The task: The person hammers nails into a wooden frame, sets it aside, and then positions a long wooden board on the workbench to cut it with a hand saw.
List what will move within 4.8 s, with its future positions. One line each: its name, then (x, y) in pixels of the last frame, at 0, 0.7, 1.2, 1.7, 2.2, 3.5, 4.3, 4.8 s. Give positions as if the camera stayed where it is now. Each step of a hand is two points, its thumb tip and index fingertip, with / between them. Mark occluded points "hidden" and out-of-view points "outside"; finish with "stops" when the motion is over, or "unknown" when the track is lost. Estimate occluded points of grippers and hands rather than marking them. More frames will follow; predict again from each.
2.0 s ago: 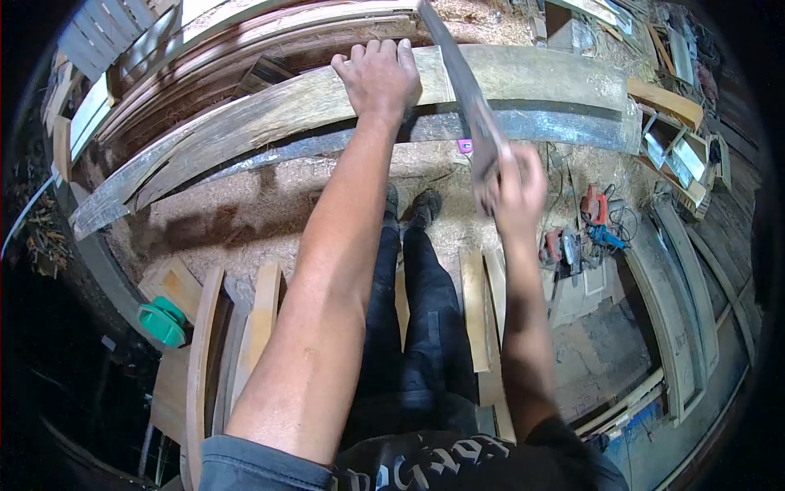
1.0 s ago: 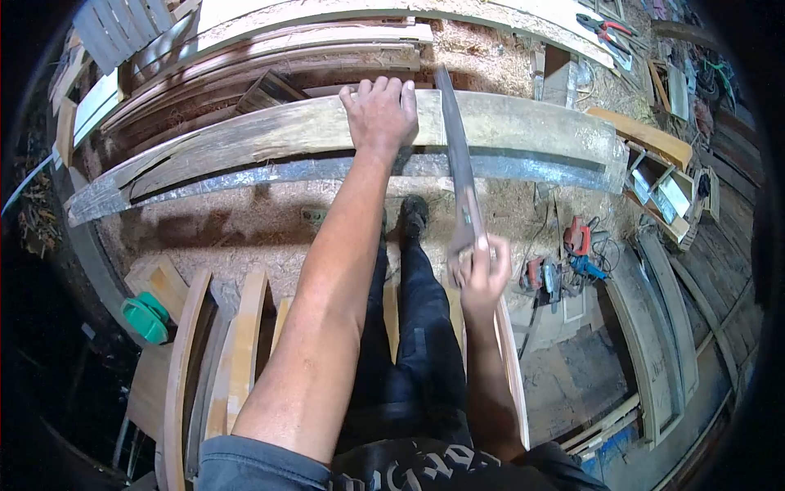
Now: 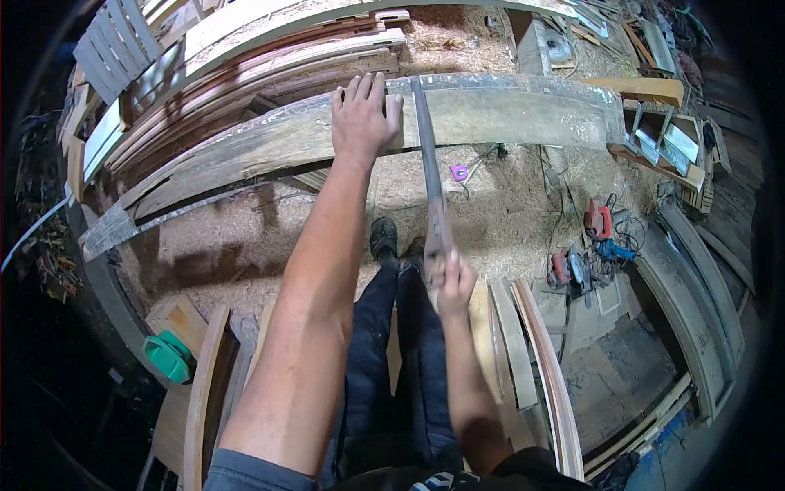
hand saw with wooden handle: (433, 190) (430, 168) (434, 214) (426, 127) (429, 153) (445, 211) (429, 185) (440, 207)
right hand: (453, 251)/(440, 275) (440, 226)/(432, 249) (450, 276)/(431, 293) (446, 204)/(431, 215) (443, 221)/(430, 236) (469, 299)/(458, 304) (444, 254)/(430, 285) (458, 271)/(448, 304)

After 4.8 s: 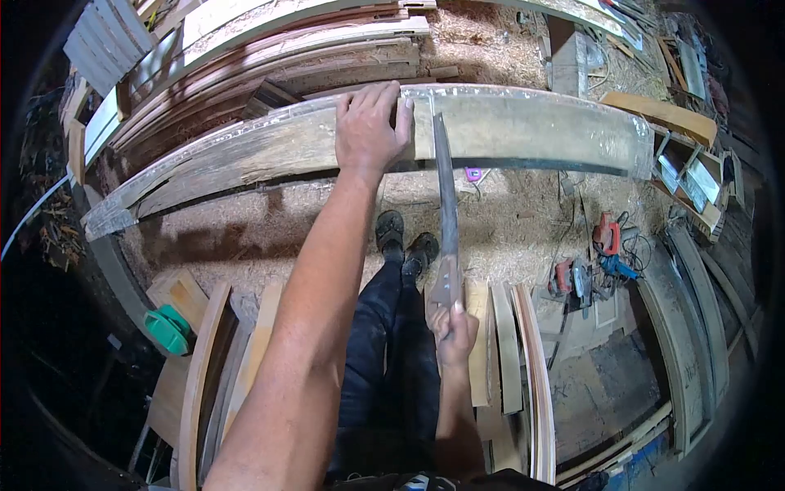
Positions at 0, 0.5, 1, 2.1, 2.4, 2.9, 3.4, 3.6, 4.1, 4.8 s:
hand saw with wooden handle: (449, 233) (488, 243) (447, 154) (437, 106) (453, 191) (437, 108) (447, 158) (450, 174) (439, 110) (450, 161)
left hand: (408, 104)/(395, 87) (405, 93)/(389, 88) (403, 89)/(391, 86) stops
right hand: (459, 304)/(445, 333) (493, 348)/(472, 367) (474, 239)/(460, 270) (454, 190)/(440, 212) (457, 285)/(456, 286) (457, 210)/(450, 235) (465, 242)/(451, 256) (462, 258)/(458, 276) (459, 200)/(448, 228) (466, 238)/(457, 262)

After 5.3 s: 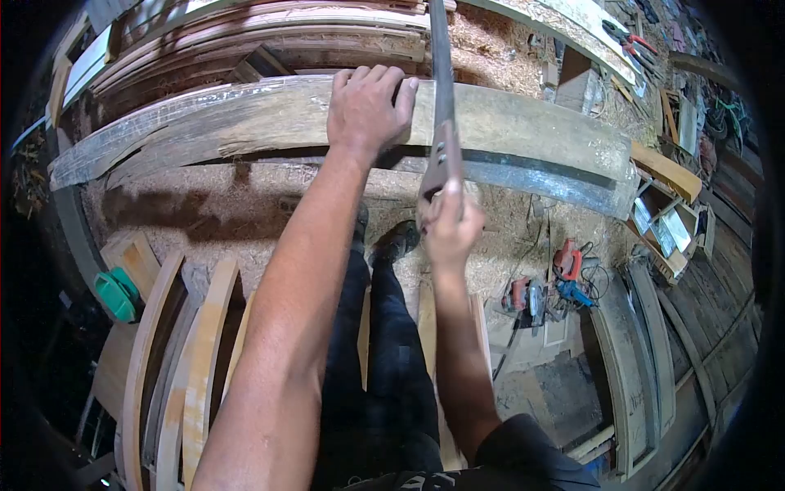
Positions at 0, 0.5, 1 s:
hand saw with wooden handle: (444, 108) (441, 165) (435, 235)
right hand: (454, 195)/(435, 222) (446, 260)/(428, 276) (437, 286)/(422, 294)

